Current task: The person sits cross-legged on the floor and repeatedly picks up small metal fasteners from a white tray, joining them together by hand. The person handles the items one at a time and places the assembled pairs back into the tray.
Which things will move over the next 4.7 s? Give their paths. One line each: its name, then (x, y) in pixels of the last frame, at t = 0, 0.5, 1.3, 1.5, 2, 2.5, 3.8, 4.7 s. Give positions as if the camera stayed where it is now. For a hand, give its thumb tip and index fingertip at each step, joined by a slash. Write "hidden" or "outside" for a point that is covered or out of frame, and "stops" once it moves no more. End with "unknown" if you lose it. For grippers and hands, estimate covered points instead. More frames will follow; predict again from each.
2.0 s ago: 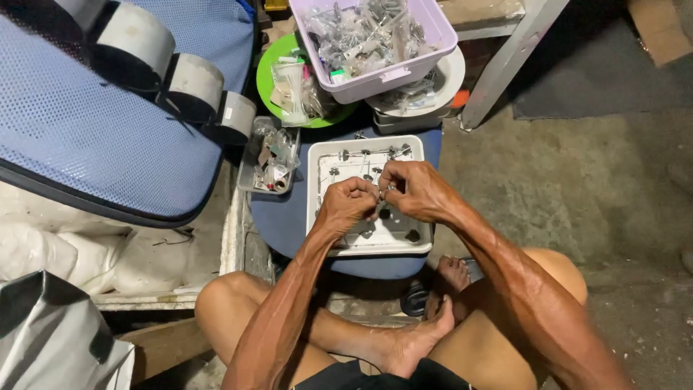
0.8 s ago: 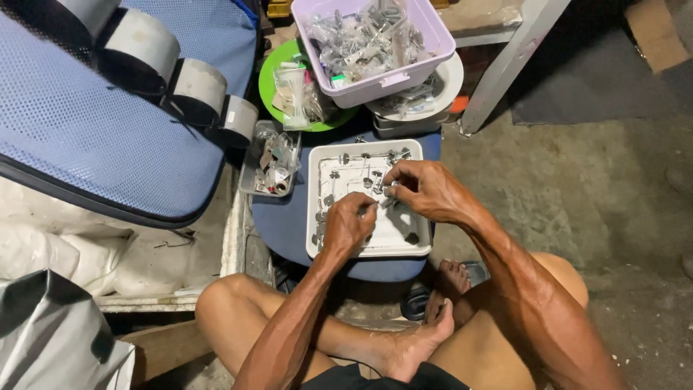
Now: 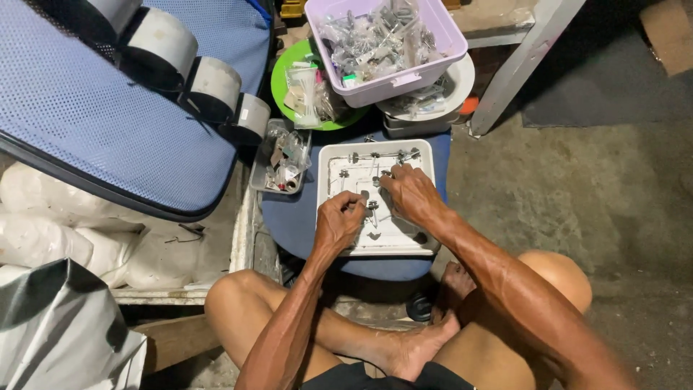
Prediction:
metal roofing nail with round cap: (386, 175) (389, 192) (386, 194) (389, 198) (405, 195) hidden hidden hidden
metal roofing nail with round cap: hidden hidden hidden hidden hidden (395, 189) (380, 194) hidden
left hand: (366, 206)/(370, 204) (379, 201)/(382, 198) (382, 199)/(380, 193) (383, 200)/(380, 201) (370, 198)/(370, 197) (368, 194)/(374, 192) (377, 189)/(378, 191) (354, 191)/(358, 189)
right hand: (396, 201)/(386, 187) (396, 187)/(388, 187) (392, 197)/(387, 191) (396, 196)/(393, 189) (416, 192)/(414, 194) (410, 199)/(399, 185) (382, 196)/(370, 182) (383, 214)/(369, 207)

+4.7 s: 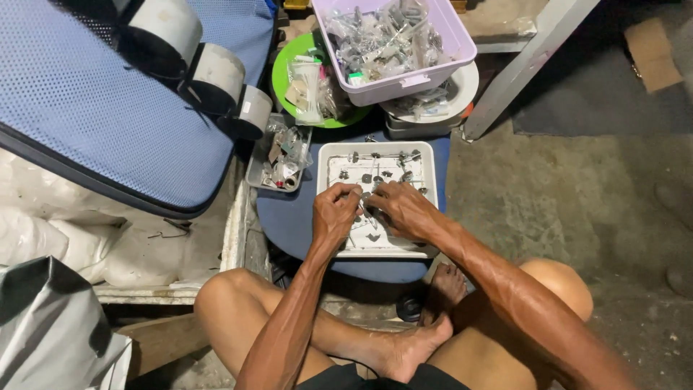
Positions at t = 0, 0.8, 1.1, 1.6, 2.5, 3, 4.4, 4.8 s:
metal roofing nail with round cap: (367, 198) (392, 207) (389, 192) (402, 212) hidden hidden hidden hidden
left hand: (359, 192)/(363, 190) (382, 214)/(392, 208) (383, 205)/(383, 187) (373, 185)/(365, 177) (364, 214)/(363, 211) (395, 206)/(397, 210) (398, 206)/(401, 203) (396, 210)/(397, 218)
right hand: (386, 217)/(372, 208) (396, 208)/(396, 204) (393, 195)/(390, 193) (402, 219)/(401, 215) (422, 219)/(406, 209) (405, 187)/(406, 186) (406, 210)/(402, 200) (400, 221)/(397, 208)

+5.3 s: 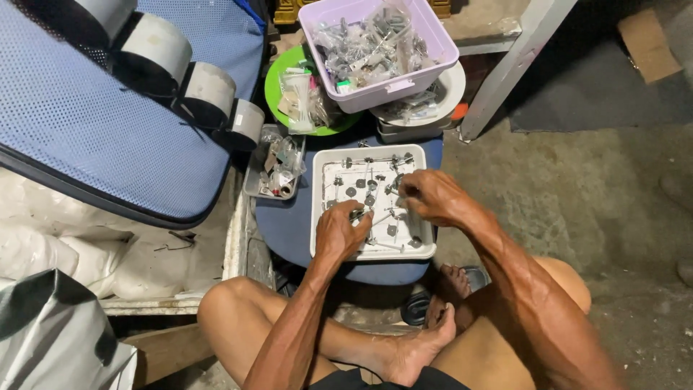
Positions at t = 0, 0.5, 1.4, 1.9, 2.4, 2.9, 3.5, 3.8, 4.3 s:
metal roofing nail with round cap: hidden (407, 195) (382, 209) (391, 205) (398, 198) hidden hidden hidden hidden
metal roofing nail with round cap: hidden hidden hidden hidden hidden (397, 182) (389, 201) (384, 212) (398, 193)
left hand: (368, 217)/(363, 212) (378, 222)/(376, 214) (375, 212)/(378, 213) (377, 208)/(378, 208) (375, 217)/(377, 219) (377, 217)/(381, 219) (378, 213)/(383, 213) (378, 216)/(383, 217) (381, 224)/(376, 221)
right hand: (408, 207)/(405, 203) (416, 210)/(410, 200) (384, 212)/(379, 207) (393, 208)/(389, 202) (412, 215)/(402, 206) (407, 197)/(404, 195) (395, 195)/(389, 191) (385, 210)/(384, 207) (403, 199)/(404, 194)

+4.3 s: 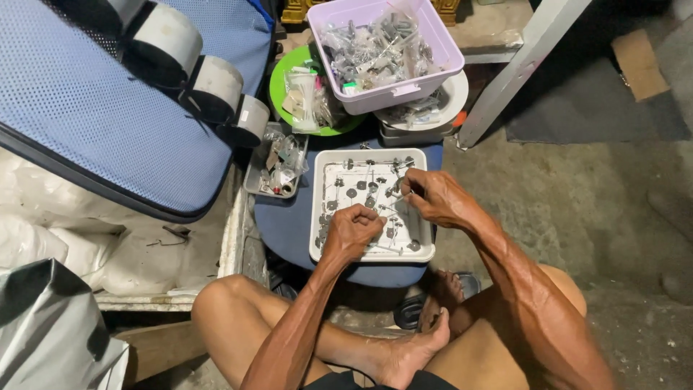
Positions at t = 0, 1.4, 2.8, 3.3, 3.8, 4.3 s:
metal roofing nail with round cap: hidden hidden (400, 187) (385, 202) (385, 210) hidden
left hand: (384, 225)/(379, 221) (380, 197)/(381, 188) (372, 208)/(377, 210) (379, 210)/(376, 202) (379, 211)/(370, 210) (368, 218)/(366, 226)
right hand: (407, 200)/(408, 195) (402, 191)/(397, 182) (408, 215)/(405, 199) (395, 203)/(390, 201) (393, 214)/(395, 207) (380, 201)/(377, 192)

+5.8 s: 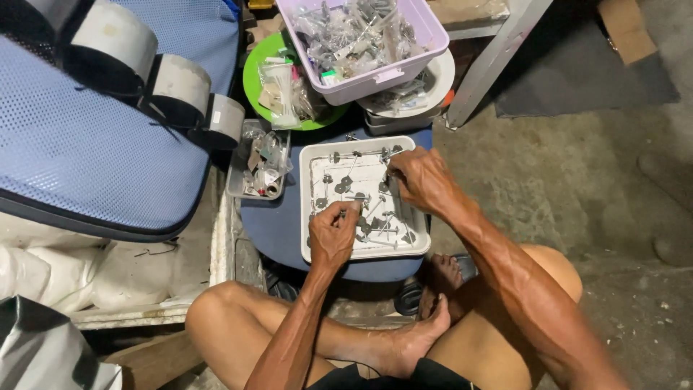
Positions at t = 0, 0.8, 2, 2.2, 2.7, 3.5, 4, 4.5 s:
metal roofing nail with round cap: (390, 173) (377, 192) (377, 191) hidden hidden hidden hidden hidden
metal roofing nail with round cap: hidden hidden hidden hidden (381, 178) (373, 197) (375, 209) (370, 220)
left hand: (357, 208)/(362, 210) (370, 202)/(374, 197) (349, 209)/(354, 202) (341, 207)/(347, 200) (357, 208)/(362, 204) (366, 202)/(369, 197) (369, 215)/(373, 214) (371, 221)/(372, 213)
right hand: (398, 178)/(394, 180) (378, 194)/(372, 191) (387, 193)/(382, 193) (403, 179)/(394, 175) (384, 188)/(383, 178) (379, 193)/(377, 189) (389, 215)/(380, 208) (373, 221)/(370, 210)

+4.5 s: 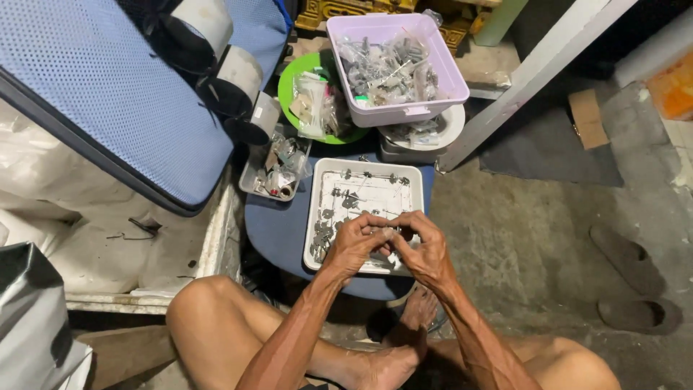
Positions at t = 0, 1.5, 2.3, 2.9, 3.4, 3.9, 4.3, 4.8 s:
metal roofing nail with round cap: (389, 232) (400, 221) (389, 222) (404, 206) hidden hidden hidden hidden
metal roofing nail with round cap: hidden hidden hidden hidden (396, 183) (385, 214) (389, 219) (385, 220)
left hand: (391, 232)/(390, 226) (395, 232)/(397, 226) (387, 224)/(383, 216) (375, 229)/(376, 222) (377, 239)/(379, 234) (375, 219)/(383, 211) (378, 225)/(382, 224) (383, 220)/(378, 217)
right hand: (391, 233)/(390, 222) (405, 216)/(406, 214) (394, 230)/(391, 221) (412, 202)/(408, 197) (395, 191)/(396, 181) (391, 223)/(388, 213) (398, 216)/(394, 209) (390, 218)/(386, 213)

